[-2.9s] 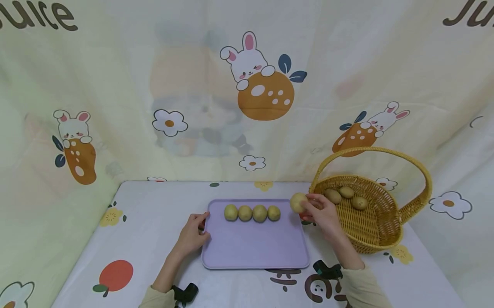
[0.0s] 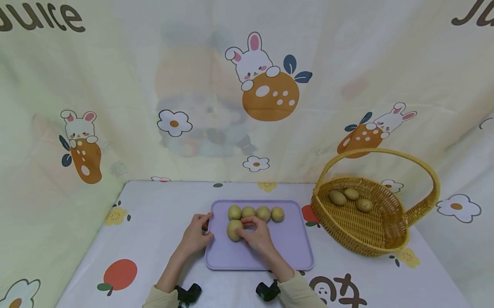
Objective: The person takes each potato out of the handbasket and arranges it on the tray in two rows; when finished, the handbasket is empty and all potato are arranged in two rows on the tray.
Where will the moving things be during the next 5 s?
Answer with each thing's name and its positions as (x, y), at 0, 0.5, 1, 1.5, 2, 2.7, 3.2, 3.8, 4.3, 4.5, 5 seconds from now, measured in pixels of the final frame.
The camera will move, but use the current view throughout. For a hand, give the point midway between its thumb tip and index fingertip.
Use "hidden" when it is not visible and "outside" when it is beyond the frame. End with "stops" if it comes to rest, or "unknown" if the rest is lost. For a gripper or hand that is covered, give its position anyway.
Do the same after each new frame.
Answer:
right hand: (247, 224) (247, 223) (249, 223) (253, 223) (263, 220) (281, 217) (305, 204) (345, 185) (351, 191) (347, 192) (344, 196)

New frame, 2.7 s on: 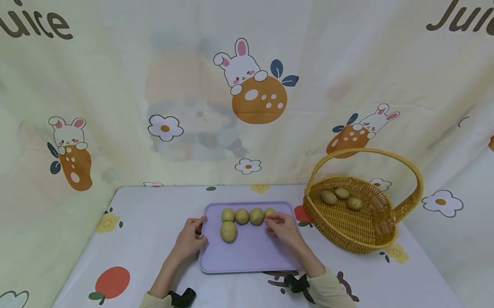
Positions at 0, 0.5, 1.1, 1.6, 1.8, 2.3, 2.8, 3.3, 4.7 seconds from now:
oval yellow potato: (328, 197) (328, 197) (328, 197) (328, 197) (328, 197) (328, 198) (328, 199) (330, 198) (303, 207)
right hand: (274, 218) (297, 204) (335, 184) (341, 190) (338, 192) (335, 195) (334, 197) (339, 194) (313, 202)

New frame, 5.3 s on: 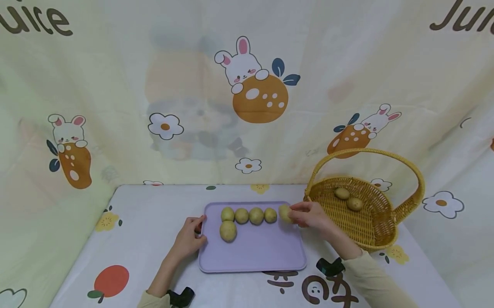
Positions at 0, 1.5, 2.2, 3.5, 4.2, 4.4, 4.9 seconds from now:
oval yellow potato: (286, 214) (256, 230) (250, 231) (244, 231) stops
right hand: (296, 210) (266, 225) (262, 226) (256, 227) (266, 227) (270, 225) (277, 223)

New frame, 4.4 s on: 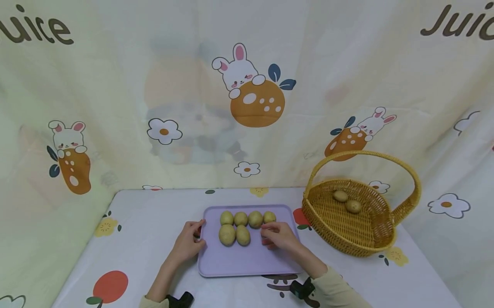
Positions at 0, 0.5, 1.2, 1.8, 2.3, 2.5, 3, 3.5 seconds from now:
right hand: (269, 228) (276, 226) (285, 223) (293, 218) (302, 210) (306, 208) (322, 199) (337, 198)

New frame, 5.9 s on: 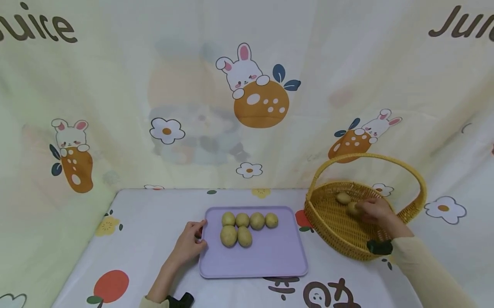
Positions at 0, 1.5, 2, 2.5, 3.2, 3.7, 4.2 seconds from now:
small yellow potato: (355, 208) (326, 205) (302, 207) (289, 212) (277, 218) (267, 225) (262, 229)
right hand: (360, 203) (335, 199) (311, 202) (297, 206) (285, 212) (277, 219) (271, 223)

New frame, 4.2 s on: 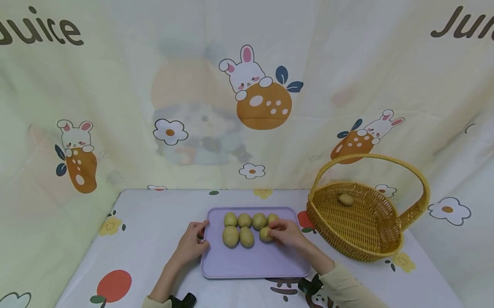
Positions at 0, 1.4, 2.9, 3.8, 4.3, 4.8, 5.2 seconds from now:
right hand: (276, 228) (274, 229) (300, 214) (326, 197) (336, 196) (343, 193) (352, 190)

